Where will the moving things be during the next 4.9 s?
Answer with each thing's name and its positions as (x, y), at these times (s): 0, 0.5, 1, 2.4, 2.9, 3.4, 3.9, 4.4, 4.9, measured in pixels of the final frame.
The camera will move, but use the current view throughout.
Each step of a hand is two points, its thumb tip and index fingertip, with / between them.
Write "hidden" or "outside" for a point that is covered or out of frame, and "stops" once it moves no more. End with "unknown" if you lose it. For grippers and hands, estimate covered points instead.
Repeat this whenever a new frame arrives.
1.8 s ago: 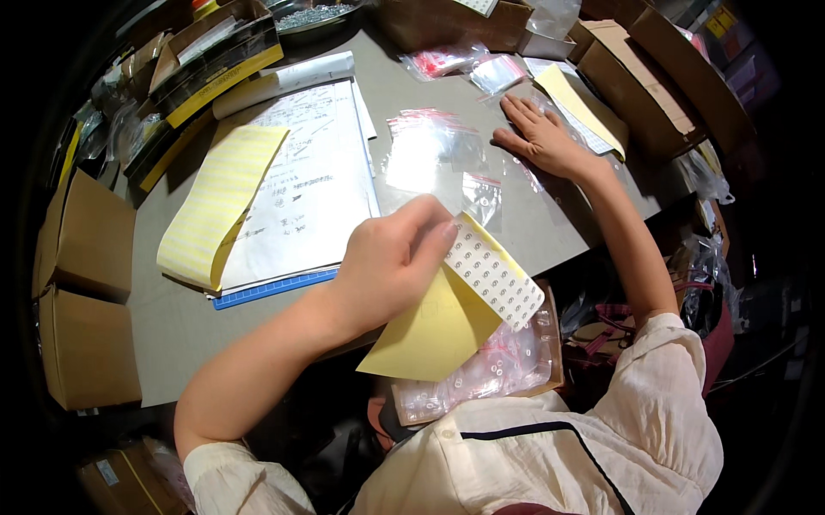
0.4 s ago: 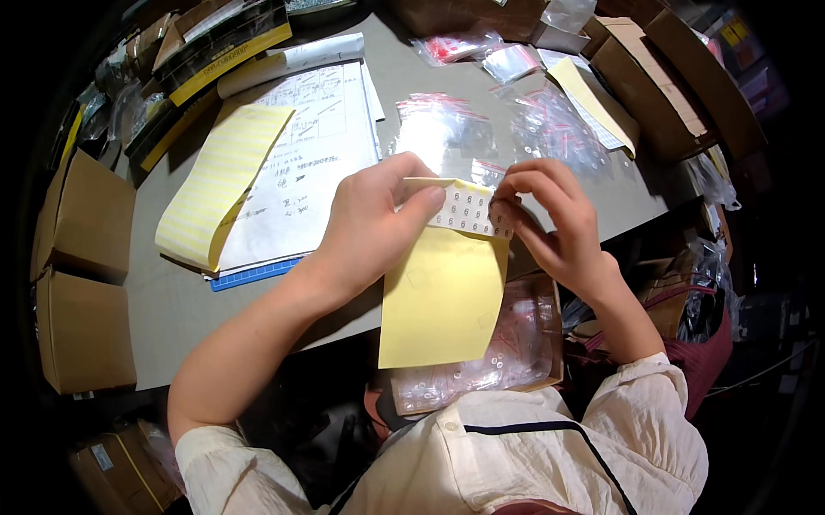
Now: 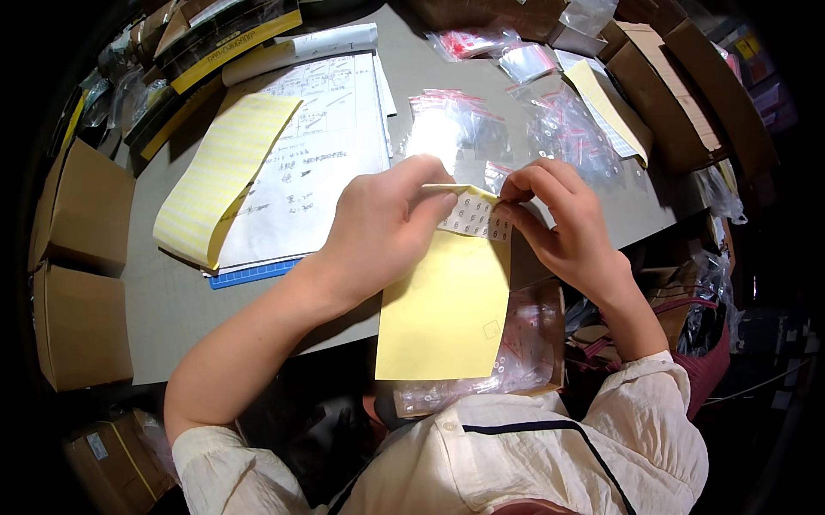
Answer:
yellow sheet with number 6 stickers: (446, 283) (444, 278) (448, 283) (446, 272) (447, 282) (443, 295) (432, 290) (445, 262) (431, 253)
pile of labelled clear zip bags: (567, 134) (567, 134) (567, 134) (567, 134) (567, 134) (553, 140) (569, 138) (560, 126) (540, 102)
left hand: (443, 200)/(435, 193) (446, 192)/(435, 190) (451, 196)/(439, 193) (441, 184)/(430, 183) (447, 196)/(436, 188) (452, 209)/(440, 200) (449, 210)/(438, 205) (432, 176)/(427, 175) (426, 156)/(419, 157)
right hand: (515, 213)/(514, 192) (509, 138)/(514, 139) (501, 116)/(503, 104) (503, 140)/(503, 127) (509, 136)/(509, 132) (543, 144)/(554, 122) (545, 180)/(542, 159) (530, 167)/(557, 97) (557, 110)/(558, 101)

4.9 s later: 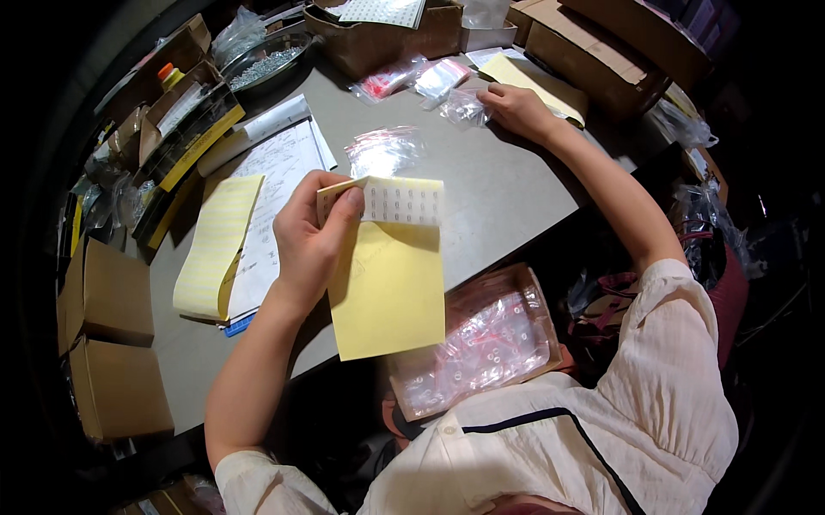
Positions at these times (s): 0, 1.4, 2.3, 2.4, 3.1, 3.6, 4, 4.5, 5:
yellow sheet with number 6 stickers: (387, 268) (363, 243) (369, 242) (366, 240) (363, 242) (368, 247) (368, 250) (376, 250) (377, 251)
yellow-backed label sheet: (535, 84) (535, 84) (535, 84) (535, 84) (535, 84) (535, 84) (535, 84) (521, 69) (520, 68)
pile of labelled clear zip bags: (465, 108) (478, 335) hidden hidden hidden hidden hidden hidden hidden
small clear zip bag: hidden (507, 113) (507, 113) (493, 108) (478, 128) (461, 325) hidden hidden hidden
left hand: (357, 192)/(355, 195) (324, 166)/(325, 167) (322, 171)/(324, 173) (317, 170)/(321, 173) (323, 168)/(327, 170) (318, 171)/(320, 165) (321, 172)/(325, 168) (341, 174)/(344, 173) (345, 174)/(345, 175)
right hand: (486, 109)/(484, 100) (580, 152)/(568, 143) (507, 133)/(518, 97) (485, 126)/(498, 88) (476, 132)/(480, 123) (490, 343)/(477, 335) (524, 272)/(514, 260) (553, 70)/(557, 70) (548, 92)/(539, 64)

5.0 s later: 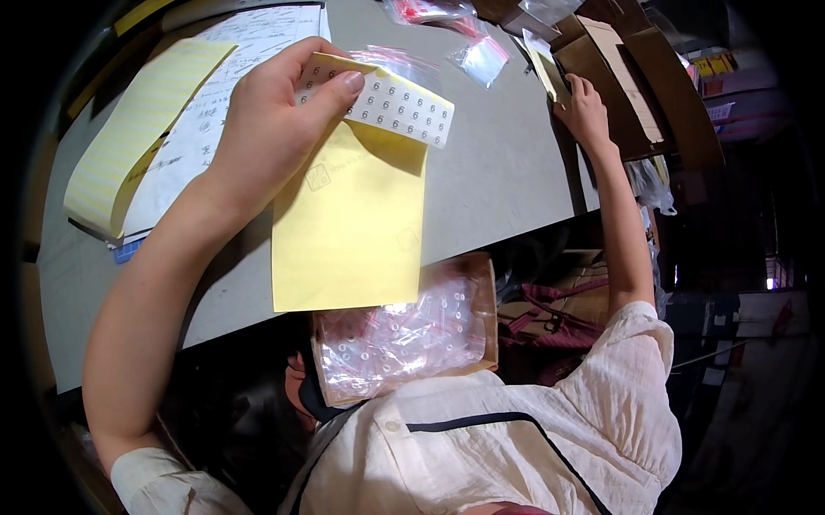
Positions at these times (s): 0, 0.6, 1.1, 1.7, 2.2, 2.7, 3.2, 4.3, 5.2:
yellow sheet with number 6 stickers: (352, 191) (362, 198) (377, 192) (381, 196) (359, 213) (335, 230) (344, 238) (354, 230) (363, 252)
yellow-backed label sheet: (547, 71) (554, 78) (562, 86) stops
left hand: (362, 77)/(352, 79) (370, 84)/(360, 86) (362, 104)/(345, 96) (369, 76)/(358, 107) (369, 101)/(357, 106) (361, 132)/(346, 126) (365, 139)/(350, 137) (359, 121)/(351, 123) (374, 130)/(353, 148)
right hand: (559, 104)/(567, 77) (531, 77)/(526, 58) (408, 118)/(409, 76) (431, 107)/(410, 97) (420, 103)/(392, 122) (402, 140)/(402, 114) (408, 151)/(414, 128) (424, 81)/(427, 69) (422, 151)/(415, 125)

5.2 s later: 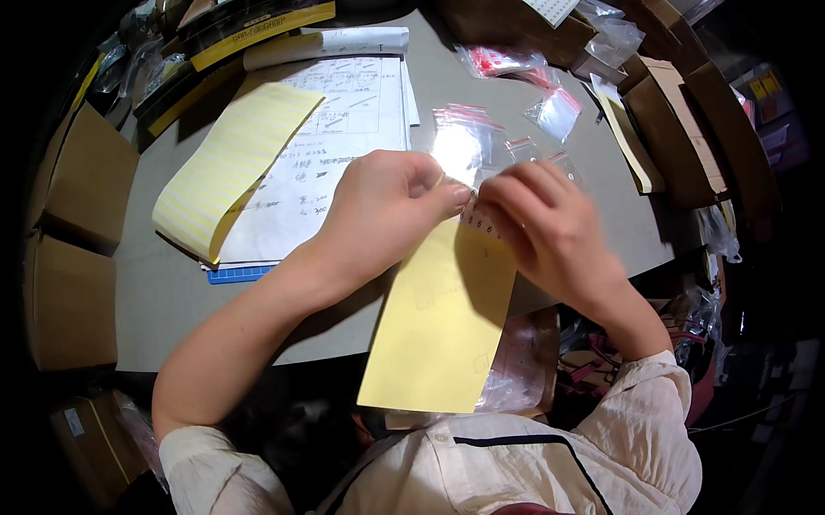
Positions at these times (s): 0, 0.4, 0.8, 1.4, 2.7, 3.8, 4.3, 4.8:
yellow sheet with number 6 stickers: (438, 303) (468, 282) (467, 286) (468, 290) (478, 319) (470, 341) (474, 332) (472, 329)
loose batch of stickered zip bags: (548, 164) (548, 164) (548, 164) (534, 162) (602, 196) (593, 197) stops
left hand: (451, 192)/(432, 207) (443, 179)/(438, 205) (445, 185)/(437, 193) (444, 190)/(436, 195) (460, 223)/(463, 222) (478, 265)/(466, 263) (479, 254)/(465, 268) (483, 257)/(467, 268)
right hand: (494, 214)/(488, 192) (498, 139)/(503, 138) (505, 139)/(509, 130) (533, 154)/(553, 144) (543, 263)/(559, 219) (507, 278)/(516, 261) (562, 247)/(565, 228) (551, 196)/(558, 185)

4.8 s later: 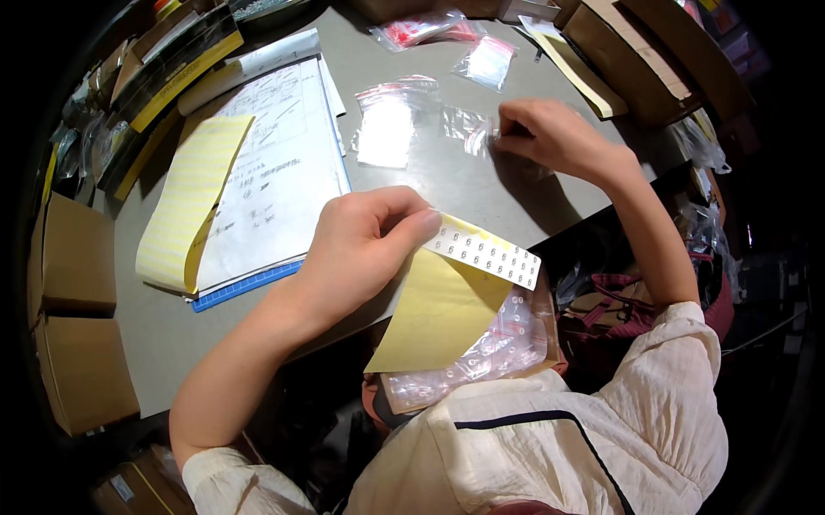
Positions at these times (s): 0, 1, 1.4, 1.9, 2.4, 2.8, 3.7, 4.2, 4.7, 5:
yellow sheet with number 6 stickers: (446, 294) (441, 298) (455, 282) (453, 279) (442, 266) (432, 295) (390, 302) (411, 269) (420, 272) (425, 274)
left hand: (436, 218)/(427, 234) (430, 213)/(419, 218) (426, 202)/(420, 215) (425, 195)/(419, 205) (395, 170)/(386, 156) (419, 211)/(416, 203) (404, 194)/(395, 210) (407, 193)/(398, 210) stops
right hand: (505, 143)/(509, 131) (463, 217)/(462, 188) (469, 174)/(467, 162) (477, 118)/(493, 117) (505, 197)/(506, 177) (465, 213)/(446, 190) (461, 225)/(440, 214) (441, 87)/(453, 82) (417, 94)/(416, 87) (436, 98)/(439, 83)

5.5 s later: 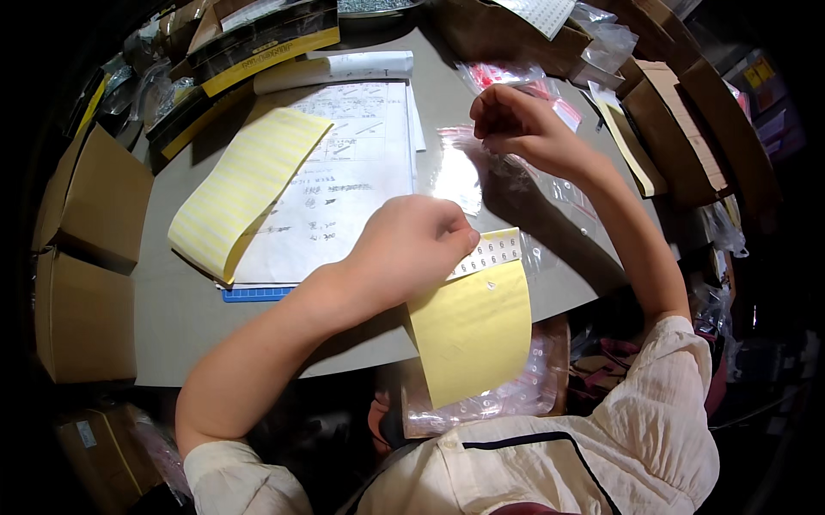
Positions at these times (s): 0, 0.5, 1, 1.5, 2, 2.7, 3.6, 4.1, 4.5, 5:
yellow sheet with number 6 stickers: (472, 317) (471, 322) (474, 327) (478, 333) (486, 325) (488, 327) (512, 302) (509, 316) (484, 321) (476, 324)
left hand: (471, 240)/(456, 249) (470, 244)/(455, 247) (467, 245)/(454, 246) (478, 255)/(468, 251) (486, 240)/(481, 232) (486, 246)/(481, 236) (500, 253)/(501, 256) (488, 242)/(513, 211) (502, 257)/(495, 240) (490, 252)/(472, 254)
right hand: (491, 146)/(477, 120) (515, 140)/(519, 115) (579, 183)/(578, 160) (563, 180)/(567, 173) (523, 195)/(523, 166) (561, 240)/(557, 200) (544, 289)/(537, 245) (578, 273)/(552, 245) (529, 274)/(524, 244) (515, 263)/(526, 244)

